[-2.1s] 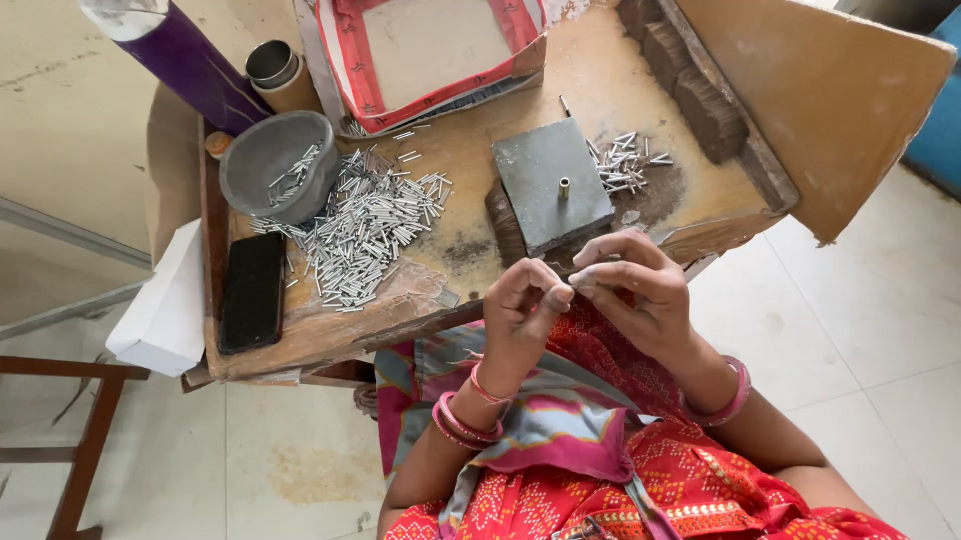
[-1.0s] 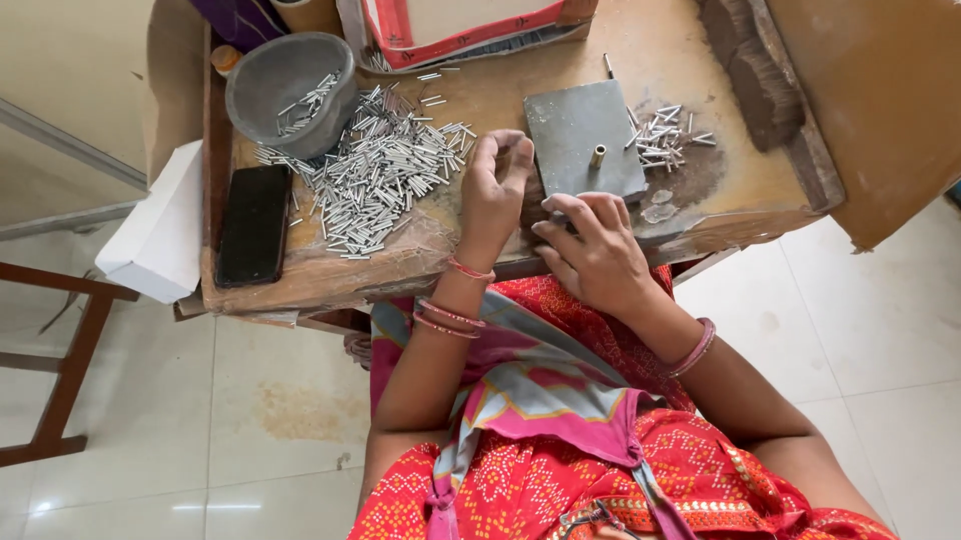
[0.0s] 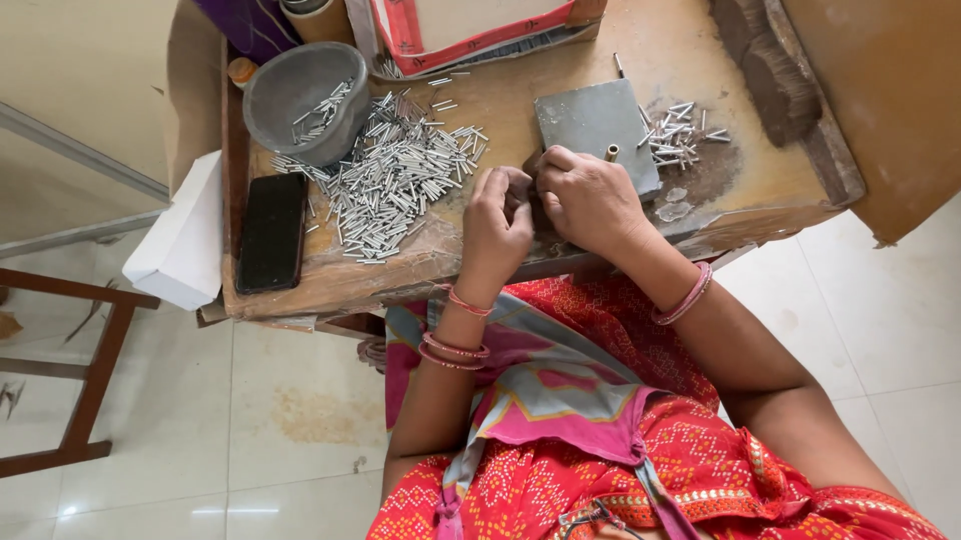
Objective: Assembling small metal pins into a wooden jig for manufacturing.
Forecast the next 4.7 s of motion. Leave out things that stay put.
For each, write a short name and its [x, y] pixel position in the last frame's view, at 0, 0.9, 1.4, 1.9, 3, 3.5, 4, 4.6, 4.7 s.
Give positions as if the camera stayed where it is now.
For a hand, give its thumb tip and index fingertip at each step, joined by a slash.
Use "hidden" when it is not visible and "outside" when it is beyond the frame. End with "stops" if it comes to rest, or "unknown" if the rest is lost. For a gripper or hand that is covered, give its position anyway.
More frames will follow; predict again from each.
small silver pin: hidden hidden hidden hidden [601, 234] [602, 258] [604, 255] [617, 264] [619, 258]
small translucent wrapping sheet: hidden [590, 236] [589, 242] [596, 238] [611, 226] [608, 247] hidden hidden hidden
left hand: [521, 197]/[523, 181] [577, 237]/[581, 231] [583, 242]/[583, 242] [436, 200]/[444, 187] [592, 241]/[594, 235] [594, 267]/[602, 255] [603, 265]/[595, 259] stops
right hand: [548, 199]/[545, 190] [594, 236]/[587, 240] [594, 258]/[599, 239] [598, 247]/[599, 241] [621, 231]/[611, 230] [617, 257]/[607, 254] [639, 261]/[638, 254] [640, 266]/[639, 251] [633, 266]/[632, 257]

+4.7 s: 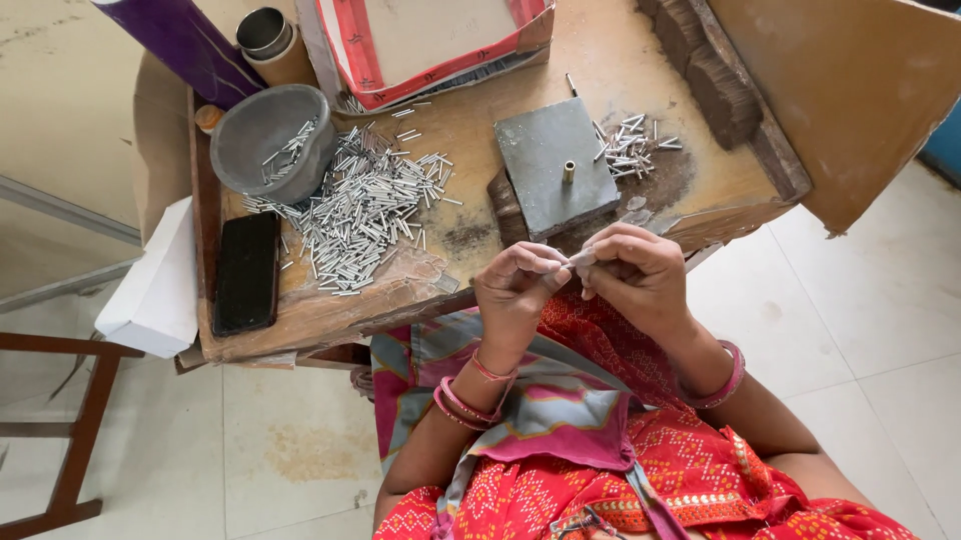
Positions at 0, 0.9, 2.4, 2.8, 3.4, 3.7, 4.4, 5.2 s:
small silver pin: [571, 262] [576, 273] [555, 227] [638, 138] hidden hidden hidden hidden
small translucent wrapping sheet: hidden hidden hidden hidden hidden hidden [502, 215] [525, 251]
left hand: [565, 273]/[549, 271] [567, 271]/[560, 276] [556, 223]/[530, 202] [530, 204]/[492, 168] [421, 168]/[463, 145] [479, 204]/[476, 201] [492, 227]/[490, 217] [518, 258]/[516, 257]
right hand: [585, 269]/[582, 261] [588, 273]/[595, 264] [568, 227]/[572, 221] [626, 156]/[636, 144] [510, 226]/[507, 214] [509, 224]/[502, 206] [518, 215]/[517, 200] [536, 270]/[536, 239]

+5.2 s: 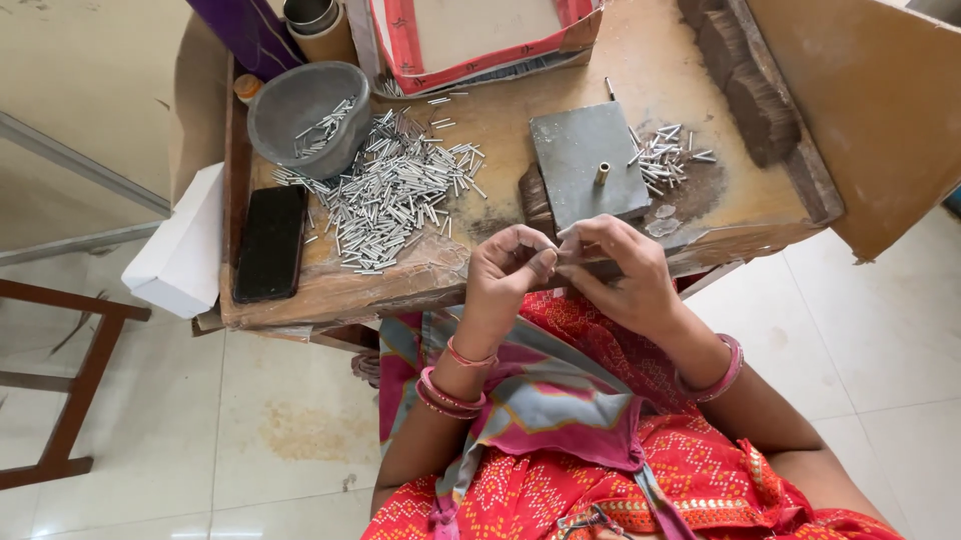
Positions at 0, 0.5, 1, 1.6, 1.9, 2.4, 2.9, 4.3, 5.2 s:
small silver pin: hidden hidden hidden [587, 240] [586, 250] [591, 257] [596, 264] [602, 263] [595, 257]
small translucent wrapping sheet: [560, 246] [570, 239] [573, 239] [593, 235] [591, 241] hidden hidden hidden hidden
left hand: [551, 253]/[550, 252] [479, 215]/[479, 212] [492, 215]/[496, 212] [577, 249]/[580, 239] [582, 264]/[583, 246] [589, 265]/[585, 259] [590, 270]/[578, 265] [596, 269]/[586, 261] [581, 259]/[575, 263]
right hand: [571, 266]/[575, 235] [577, 248]/[575, 239] [579, 245]/[579, 236] [603, 237]/[593, 241] [598, 250]/[592, 249] [619, 259]/[617, 254] [620, 256]/[616, 251] [614, 267]/[617, 250] [603, 276]/[613, 239]

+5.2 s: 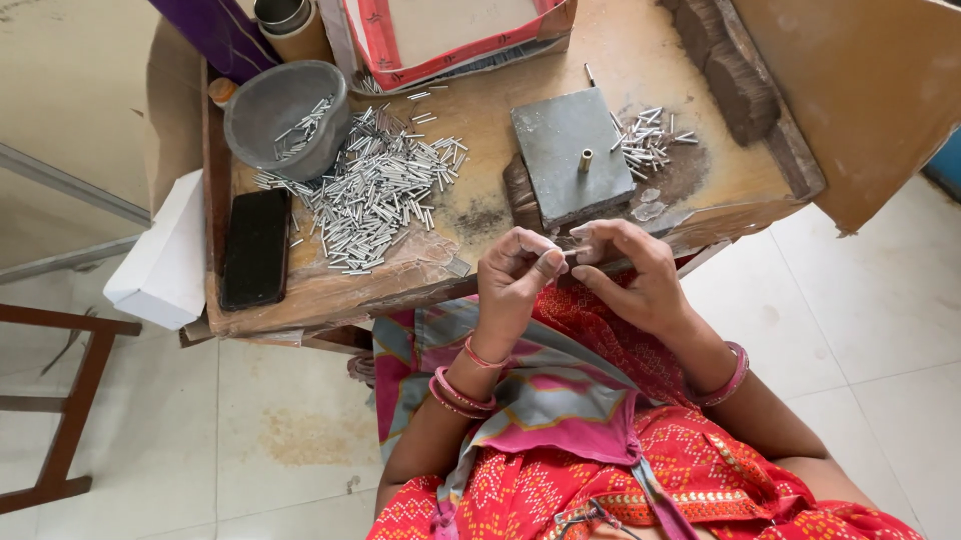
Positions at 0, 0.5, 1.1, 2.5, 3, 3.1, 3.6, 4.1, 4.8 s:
small silver pin: [572, 251] [574, 259] [575, 258] [571, 251] [562, 214] [601, 168] hidden hidden hidden
left hand: [558, 253]/[553, 257] [558, 252]/[557, 266] [568, 260]/[561, 265] [569, 254]/[559, 260] [565, 232]/[537, 201] [569, 232]/[496, 159] [473, 159]/[494, 133] [440, 143]/[484, 124] [507, 209]/[504, 194]
right hand: [581, 268]/[588, 231] [585, 259]/[590, 251] [585, 259]/[592, 249] [580, 251]/[586, 246] [574, 213]/[581, 212] [607, 170]/[613, 167] [561, 195]/[563, 193] [522, 201]/[520, 191] [521, 205]/[518, 194]

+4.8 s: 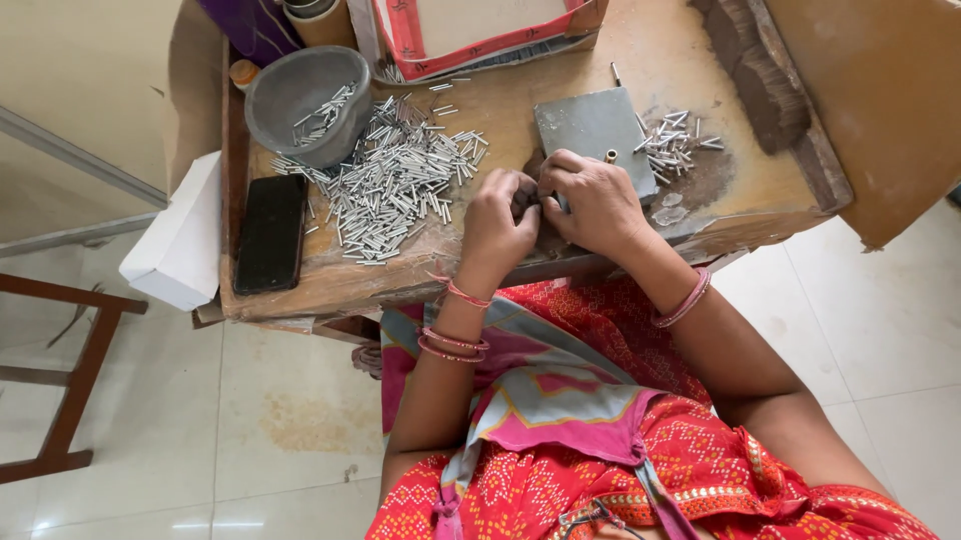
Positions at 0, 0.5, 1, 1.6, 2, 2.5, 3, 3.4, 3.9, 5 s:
small silver pin: hidden hidden hidden hidden hidden [598, 236] [599, 257] [603, 257] [604, 257] [611, 255]
small translucent wrapping sheet: hidden [565, 196] [570, 239] [574, 232] [581, 226] [605, 228] hidden hidden hidden hidden
left hand: [533, 205]/[531, 190] [548, 214]/[546, 181] [554, 225]/[551, 225] [468, 209]/[474, 199] [474, 201]/[480, 192] [588, 243]/[589, 233] [590, 261]/[598, 249] [598, 265]/[582, 259] [598, 264]/[581, 259] [600, 257]/[588, 254]
right hand: [547, 202]/[545, 191] [572, 202]/[574, 195] [570, 275]/[565, 254] [586, 237]/[584, 227] [588, 233]/[588, 227] [615, 231]/[606, 234] [615, 262]/[605, 247] [630, 257]/[630, 252] [621, 261]/[622, 253] [626, 259]/[632, 247]

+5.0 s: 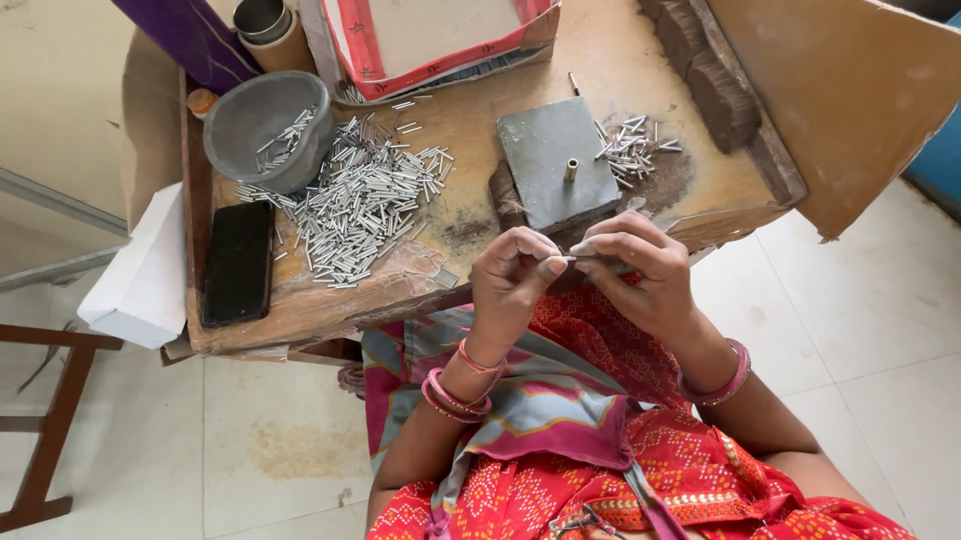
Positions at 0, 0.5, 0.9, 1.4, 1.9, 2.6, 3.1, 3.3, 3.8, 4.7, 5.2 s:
small silver pin: [571, 258] [574, 260] [571, 263] [575, 268] [572, 268] [572, 278] [616, 153] hidden hidden hidden hidden
left hand: [562, 261]/[549, 259] [561, 260]/[557, 264] [563, 265]/[553, 264] [569, 267]/[558, 272] [565, 266]/[555, 270] [569, 283]/[554, 283] [569, 264]/[507, 194] [489, 219]/[477, 183] [476, 225]/[482, 198] [494, 222]/[491, 218] [521, 261]/[524, 250]
right hand: [585, 262]/[589, 249] [585, 261]/[594, 254] [581, 266]/[593, 258] [580, 269]/[593, 262] [578, 269]/[591, 262] [582, 285]/[578, 280] [617, 170]/[626, 155] [571, 193]/[575, 186] [514, 227]/[508, 210] [504, 222]/[501, 212] [543, 256]/[542, 257]

